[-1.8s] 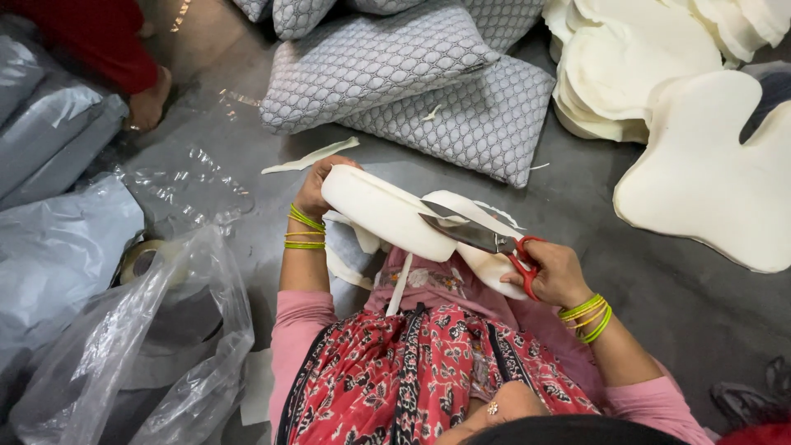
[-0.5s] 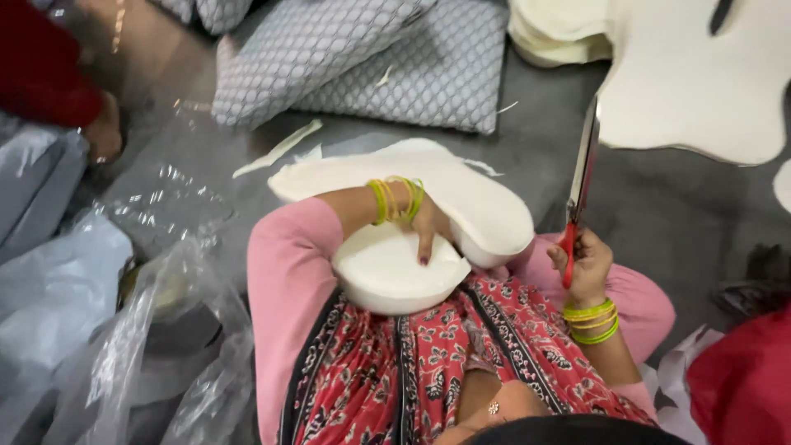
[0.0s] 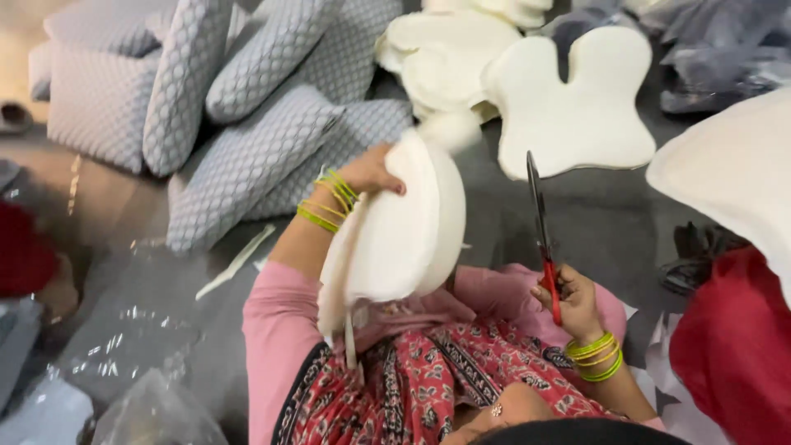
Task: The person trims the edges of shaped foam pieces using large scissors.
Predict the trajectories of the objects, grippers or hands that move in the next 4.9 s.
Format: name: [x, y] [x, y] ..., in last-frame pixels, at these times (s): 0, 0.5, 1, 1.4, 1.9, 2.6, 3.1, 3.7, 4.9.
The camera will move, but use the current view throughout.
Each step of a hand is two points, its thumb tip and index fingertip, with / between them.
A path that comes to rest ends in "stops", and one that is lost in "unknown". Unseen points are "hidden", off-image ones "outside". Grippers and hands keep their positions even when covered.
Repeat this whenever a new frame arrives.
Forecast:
large red-handled scissors: [544, 241] [587, 300] [600, 258] [596, 261] [586, 264] [585, 265] [583, 269] [611, 272] [602, 247]
trimmed U-notched foam cushion: [395, 222] [346, 150] [466, 244] [463, 247] [395, 226] [423, 252] [423, 258] [429, 260] [402, 261]
left hand: [403, 191]/[407, 161] [481, 176]/[445, 125] [494, 258]/[478, 219] [467, 258]/[465, 215] [465, 242]/[452, 220] [494, 273]/[483, 233] [498, 281]/[487, 239] [508, 293]/[499, 248] [447, 290]/[454, 240]
right hand: [533, 291]/[545, 286] [563, 308]/[582, 291] [588, 314]/[602, 302] [595, 323]/[597, 303] [580, 309]/[600, 291] [612, 313]/[636, 282] [614, 313]/[640, 278] [696, 299]/[681, 277] [619, 288]/[631, 275]

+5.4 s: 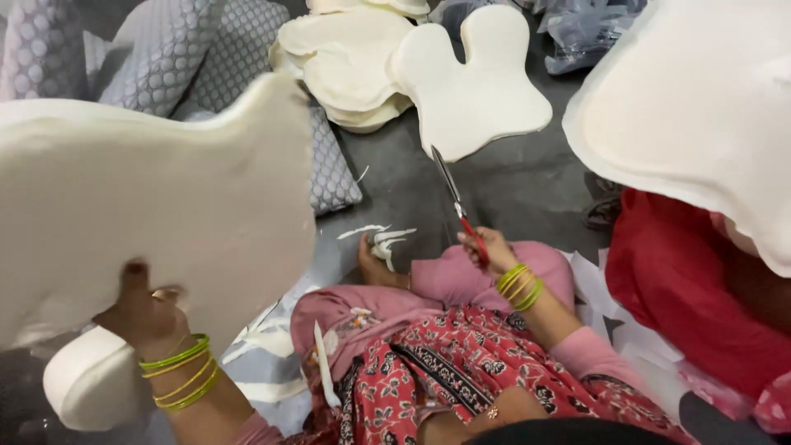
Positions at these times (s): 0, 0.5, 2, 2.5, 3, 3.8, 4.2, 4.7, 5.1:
large red-handled scissors: [460, 210] [496, 211] hidden hidden [487, 215] [510, 232] [503, 234] [493, 218] [484, 226]
trimmed U-notched foam cushion: [154, 222] [343, 39] [477, 135] stops
rough-edged U-notched foam cushion: [346, 56] hidden [326, 41] [327, 32] outside [258, 201] [260, 201] [267, 155] [249, 208]
stack of rough-edged foam cushions: [355, 105] hidden [346, 87] [346, 78] [353, 20] [251, 222] [260, 219] [254, 177] [254, 229]
left hand: [142, 260]/[114, 256] [306, 37]/[304, 48] [347, 95]/[330, 102] [344, 79]/[326, 85] outside [136, 317]/[150, 283] [247, 275]/[222, 270] [261, 200]/[256, 195] [237, 292]/[213, 289]
right hand: [460, 235]/[471, 241] [484, 229]/[483, 240] unknown

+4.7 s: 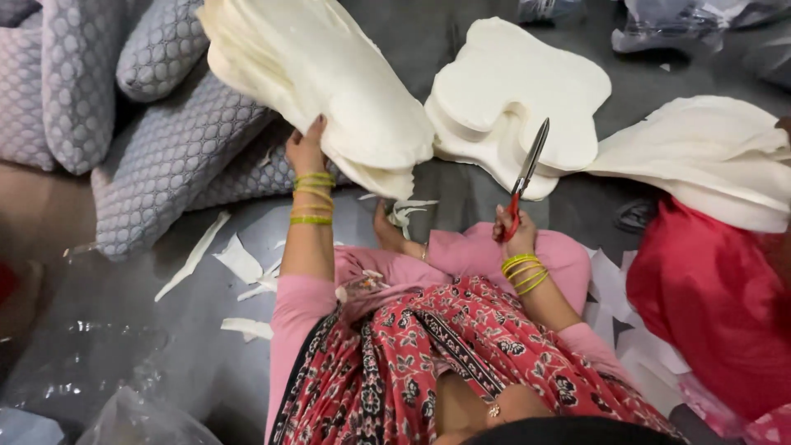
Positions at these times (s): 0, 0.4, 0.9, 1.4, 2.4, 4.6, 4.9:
large red-handled scissors: [523, 183] [512, 188] [510, 200] [514, 192] [376, 189] [575, 145] [492, 171]
rough-edged U-notched foam cushion: [334, 77] [308, 124] [314, 114] [305, 120] [320, 185] [278, 195] [289, 191]
stack of rough-edged foam cushions: [315, 99] [304, 147] [382, 173] stops
left hand: [318, 119]/[313, 116] [282, 197]/[262, 190] [377, 195]/[377, 174] [382, 138]/[381, 136] [374, 261]/[374, 256] [354, 259]/[349, 258] [315, 265]/[327, 273]
right hand: [499, 208]/[506, 216] [491, 211]/[496, 219] [479, 225]/[492, 226] [486, 221]/[495, 226] [390, 228]/[394, 220] [534, 128]/[537, 146] [488, 217]/[490, 222]

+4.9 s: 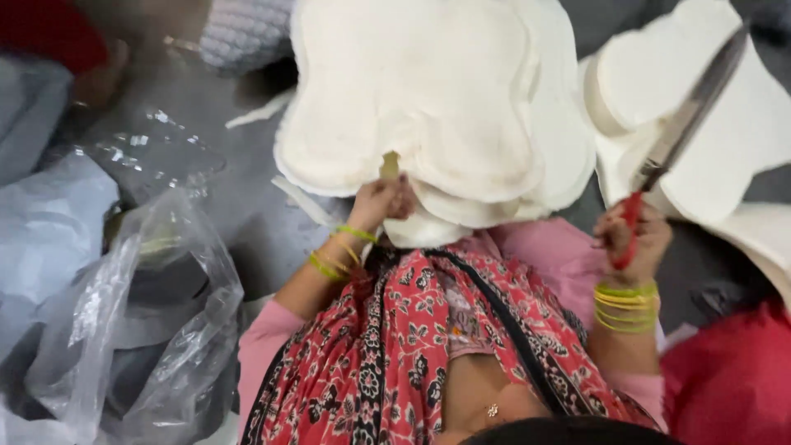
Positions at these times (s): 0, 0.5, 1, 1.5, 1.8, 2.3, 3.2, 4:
large red-handled scissors: [658, 163] [672, 176] [574, 268] [551, 275] [534, 252] [527, 251] [530, 242] [518, 230]
rough-edged U-notched foam cushion: [408, 87] [418, 91] [442, 98] [445, 110] [441, 115] [443, 115] stops
left hand: [399, 178]/[406, 190] [514, 113]/[520, 124] [503, 181]/[510, 196] [496, 194]/[497, 210] [499, 199]/[504, 211] [505, 199]/[508, 210] [500, 202]/[503, 222] [499, 205]/[503, 227]
right hand: [621, 213]/[614, 218] [632, 236]/[631, 226] [585, 327]/[588, 315] [564, 321]/[563, 321] [540, 299]/[543, 300] [524, 295]/[518, 292] [535, 278]/[532, 287] [516, 268]/[515, 276]

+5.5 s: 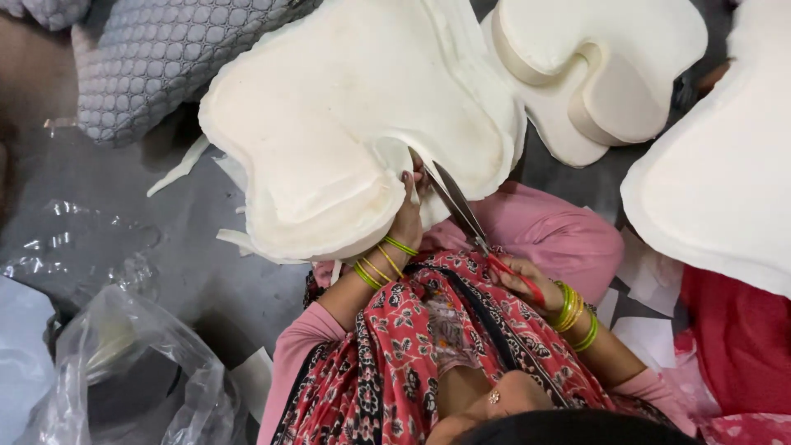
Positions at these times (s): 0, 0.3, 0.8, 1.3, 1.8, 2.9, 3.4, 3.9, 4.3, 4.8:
large red-handled scissors: [476, 235] [474, 234] [471, 234] [469, 231] [467, 225] hidden [551, 159] [578, 166] [597, 171] [573, 169]
rough-edged U-notched foam cushion: [355, 124] [353, 123] [353, 122] [352, 122] [355, 122] [523, 193] [358, 63] [399, 76] outside [421, 59]
left hand: [407, 174]/[419, 180] [415, 176]/[425, 178] [415, 177]/[425, 183] [411, 178]/[427, 182] [414, 179]/[432, 180] [554, 219]/[558, 226] [359, 149]/[368, 140] [374, 113]/[377, 111] [371, 95]/[373, 98] [430, 112]/[437, 115]
right hand: [500, 280]/[495, 282] [494, 273]/[490, 277] [482, 273]/[485, 281] [482, 270]/[481, 278] [477, 259]/[483, 272] unknown

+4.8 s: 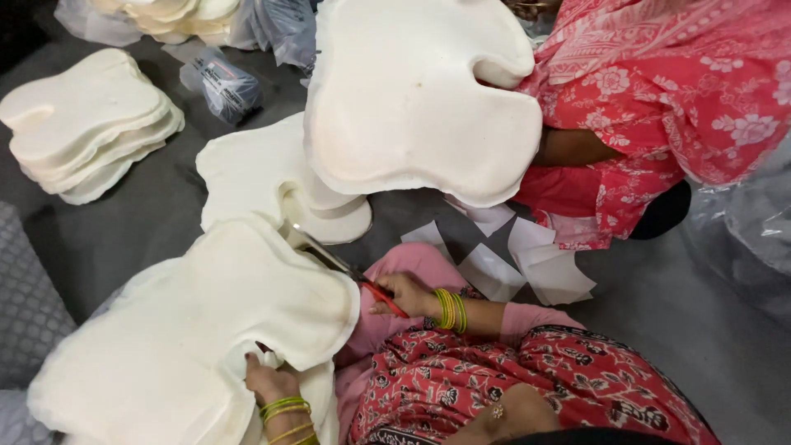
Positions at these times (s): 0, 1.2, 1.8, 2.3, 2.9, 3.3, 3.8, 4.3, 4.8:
large red-handled scissors: [350, 273] [330, 353] [315, 361] [328, 333] [308, 328] [303, 332] [303, 322] [304, 315] [290, 323]
left hand: [243, 354]/[254, 344] [252, 353]/[266, 341] [257, 353]/[266, 347] [259, 353]/[267, 342] [258, 357]/[268, 343] [257, 358]/[267, 345] [259, 362]/[267, 350] [261, 362]/[270, 345] [259, 363]/[266, 350]
right hand: [371, 313]/[382, 302] [362, 356]/[373, 363] [340, 366]/[360, 369] [360, 339]/[372, 338] [335, 327]/[356, 315] [326, 329]/[347, 320] [330, 321]/[350, 310] [332, 313]/[350, 302] [317, 319]/[336, 302]

